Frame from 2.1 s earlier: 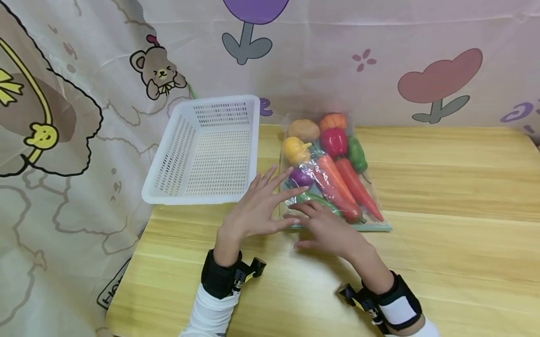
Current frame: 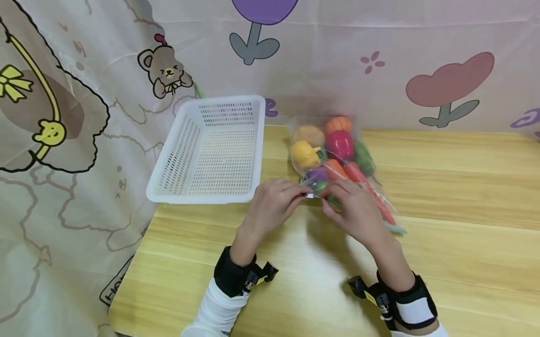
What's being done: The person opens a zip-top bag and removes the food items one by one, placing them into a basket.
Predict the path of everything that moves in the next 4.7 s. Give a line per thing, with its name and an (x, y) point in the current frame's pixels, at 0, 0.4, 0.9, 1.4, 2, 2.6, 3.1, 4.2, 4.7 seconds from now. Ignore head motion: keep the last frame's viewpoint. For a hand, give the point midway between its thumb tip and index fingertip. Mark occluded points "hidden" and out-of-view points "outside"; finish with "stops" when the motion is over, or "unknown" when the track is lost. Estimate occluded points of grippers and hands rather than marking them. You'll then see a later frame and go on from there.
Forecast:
clear zip-top bag: (336, 168) (335, 164) (333, 162) (332, 161) (329, 160) (329, 161) (329, 159) (333, 155) (335, 154)
left hand: (314, 195) (321, 182) (320, 184) (318, 182) (310, 176) (304, 173) (296, 169) (280, 164) (275, 163)
right hand: (328, 201) (327, 191) (329, 190) (334, 190) (346, 189) (358, 188) (372, 185) (410, 180) (424, 180)

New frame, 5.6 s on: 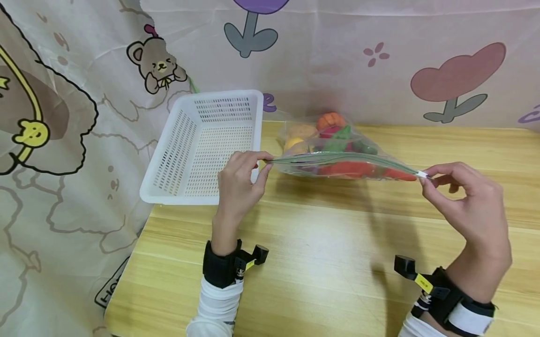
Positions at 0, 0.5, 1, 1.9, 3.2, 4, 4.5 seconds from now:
clear zip-top bag: (336, 153) (336, 155) (336, 157) (329, 167) (325, 169) stops
left hand: (275, 162) (310, 175) (308, 171) (314, 167) (327, 187) (342, 214) (339, 216)
right hand: (434, 178) (425, 184) (424, 188) (367, 195) (358, 188) (355, 192) (357, 192)

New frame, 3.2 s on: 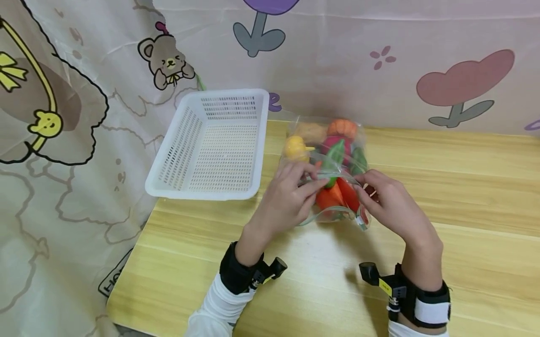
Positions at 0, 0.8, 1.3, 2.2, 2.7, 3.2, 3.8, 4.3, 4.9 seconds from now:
red chili pepper with green stem: (326, 199) hidden hidden (330, 212) (329, 216) (301, 206) (244, 190) (223, 177) (228, 167)
left hand: (329, 188) (342, 215) (340, 217) (340, 217) (342, 224) (313, 209) (244, 178) (221, 160) (241, 165)

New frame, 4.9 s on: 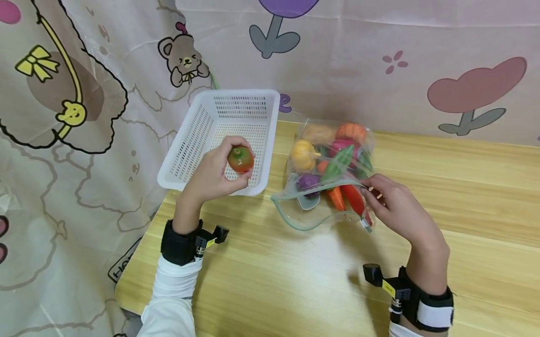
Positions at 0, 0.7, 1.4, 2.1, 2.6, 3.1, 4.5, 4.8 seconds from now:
red chili pepper with green stem: (241, 160) (254, 178) (238, 181) stops
green chili pepper: (337, 165) (337, 165) (337, 165) (337, 165) (337, 165) (337, 165) (344, 194) (340, 202)
left hand: (251, 162) (263, 178) (267, 167) (287, 178) (350, 204) (356, 199) (343, 208) (343, 205)

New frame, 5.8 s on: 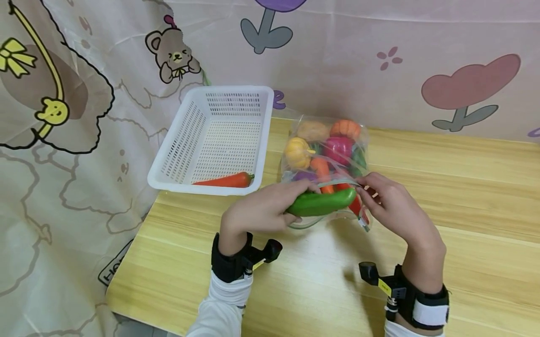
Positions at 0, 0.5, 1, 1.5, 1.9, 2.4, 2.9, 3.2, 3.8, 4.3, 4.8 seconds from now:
green chili pepper: (318, 203) (289, 173) (245, 160) (241, 163) (238, 164) (239, 128) stops
left hand: (315, 207) (290, 178) (241, 166) (234, 168) (240, 162) (302, 175) (338, 218) (352, 204) (352, 205) (353, 199) (351, 203)

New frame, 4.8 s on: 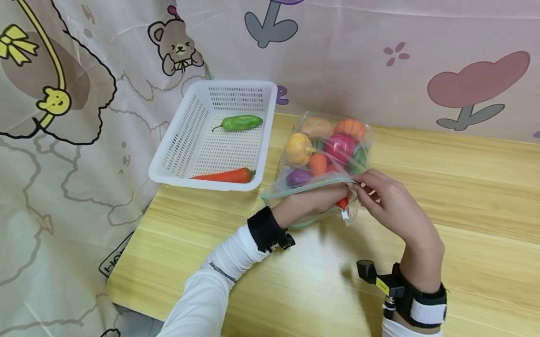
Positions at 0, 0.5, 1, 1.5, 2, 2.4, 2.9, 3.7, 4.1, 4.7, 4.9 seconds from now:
red chili pepper: (343, 199) (341, 194) (338, 210) (305, 225) (255, 167) (244, 168) (237, 161) (217, 148) stops
left hand: (353, 201) (353, 187) (345, 220) (312, 241) (267, 176) (252, 169) (253, 169) (302, 193) (337, 221) (342, 206) (346, 203)
right hand: (360, 188) (361, 191) (373, 187) (374, 187) (373, 187) (372, 187) (373, 189) (371, 188) stops

